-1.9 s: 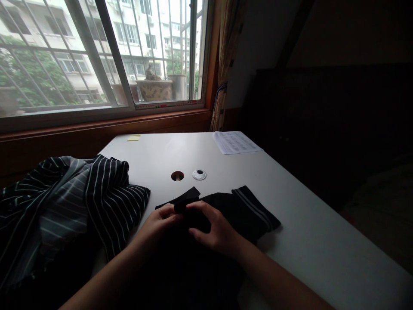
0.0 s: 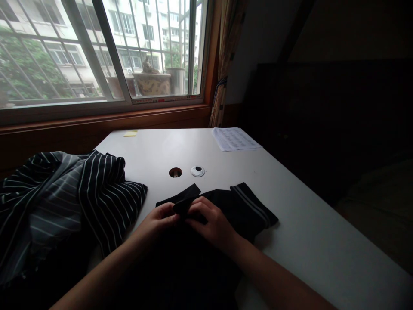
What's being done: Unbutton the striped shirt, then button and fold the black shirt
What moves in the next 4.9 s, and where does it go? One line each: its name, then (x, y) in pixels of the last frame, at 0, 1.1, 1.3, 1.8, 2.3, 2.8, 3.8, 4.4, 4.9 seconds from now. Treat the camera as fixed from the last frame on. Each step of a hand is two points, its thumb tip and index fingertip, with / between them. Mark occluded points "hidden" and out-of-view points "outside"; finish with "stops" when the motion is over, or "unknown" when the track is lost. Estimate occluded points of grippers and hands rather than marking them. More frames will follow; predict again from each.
left hand: (181, 217)/(181, 214) (180, 217)/(169, 214) (180, 216)/(169, 216) (184, 216)/(175, 219) (183, 218)/(178, 219) (181, 220)/(180, 218) (177, 221)/(180, 216) (179, 217)/(185, 217) (179, 213)/(181, 216)
right hand: (189, 221)/(189, 217) (189, 224)/(190, 220) (189, 224)/(190, 220) (191, 223)/(190, 222) (194, 215)/(187, 205) (195, 212)/(187, 213) (197, 210)/(191, 212) (199, 207)/(193, 209) (201, 205)/(194, 208)

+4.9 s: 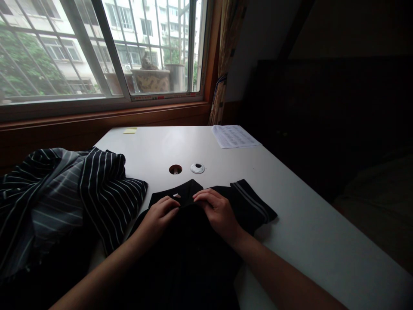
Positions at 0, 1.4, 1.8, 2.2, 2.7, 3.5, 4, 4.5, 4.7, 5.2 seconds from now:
left hand: (179, 209)/(182, 211) (178, 206)/(179, 208) (173, 201)/(174, 203) (167, 197)/(168, 198) (172, 200)/(173, 202) (182, 213)/(184, 211) (181, 207)/(181, 209) (179, 204)/(179, 205) (176, 203)/(178, 203) (179, 210)/(183, 205)
right hand: (201, 201)/(195, 203) (204, 199)/(197, 202) (207, 204)/(198, 206) (218, 189)/(212, 189) (215, 188)/(211, 188) (213, 190)/(207, 189) (212, 196)/(203, 190) (192, 220)/(185, 217) (193, 220)/(188, 221) (196, 219)/(192, 220)

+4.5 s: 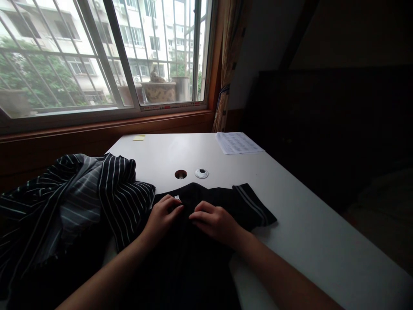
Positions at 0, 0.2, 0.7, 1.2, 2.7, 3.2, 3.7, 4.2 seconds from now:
left hand: (184, 206)/(184, 207) (182, 205)/(183, 206) (185, 212)/(188, 207) (189, 219)/(194, 209) (189, 220)/(188, 221) (189, 218)/(189, 219) (187, 218)/(188, 219) (185, 216)/(186, 220)

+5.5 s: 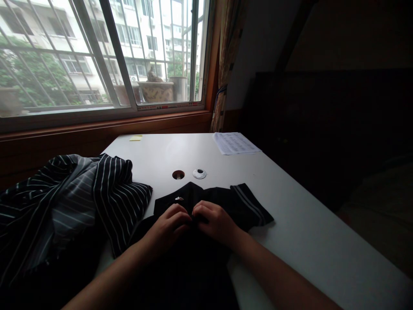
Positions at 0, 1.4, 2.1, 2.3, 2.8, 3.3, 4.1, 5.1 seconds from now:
left hand: (188, 225)/(191, 223) (175, 220)/(179, 224) (175, 219)/(179, 223) (175, 219)/(179, 224) (175, 218)/(179, 223) (175, 218)/(180, 223) (175, 217)/(180, 222) (168, 207)/(169, 209)
right hand: (200, 221)/(195, 220) (195, 223)/(189, 222) (194, 223)/(190, 226) (194, 223)/(189, 225) (194, 222)/(190, 224) (194, 223)/(190, 224) (195, 221)/(190, 221) (205, 209)/(200, 205)

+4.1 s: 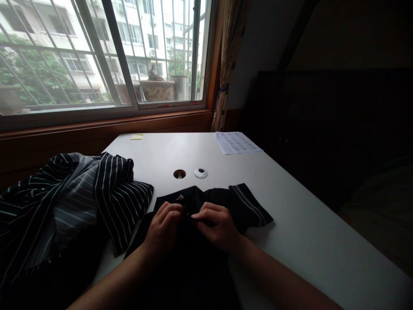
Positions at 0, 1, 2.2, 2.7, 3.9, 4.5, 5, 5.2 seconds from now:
left hand: (177, 217)/(182, 222) (170, 207)/(171, 209) (175, 211)/(177, 209) (176, 207)/(181, 204) (183, 215)/(184, 208) (182, 213)/(181, 208) (179, 209)/(178, 203) (178, 208)/(178, 202)
right hand: (197, 220)/(192, 221) (207, 208)/(202, 205) (213, 202)/(207, 201) (215, 202)/(208, 201) (214, 202)/(208, 201) (211, 206)/(200, 202) (197, 221)/(191, 221) (198, 220)/(192, 221)

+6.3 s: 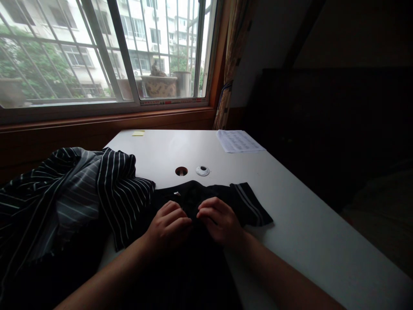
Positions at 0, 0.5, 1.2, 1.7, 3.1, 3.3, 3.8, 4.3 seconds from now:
left hand: (188, 226)/(192, 225) (188, 226)/(194, 225) (189, 224)/(192, 225) (188, 223)/(191, 225) (189, 224)/(193, 225) (189, 218)/(191, 220) (189, 216)/(188, 222) (189, 216)/(191, 216)

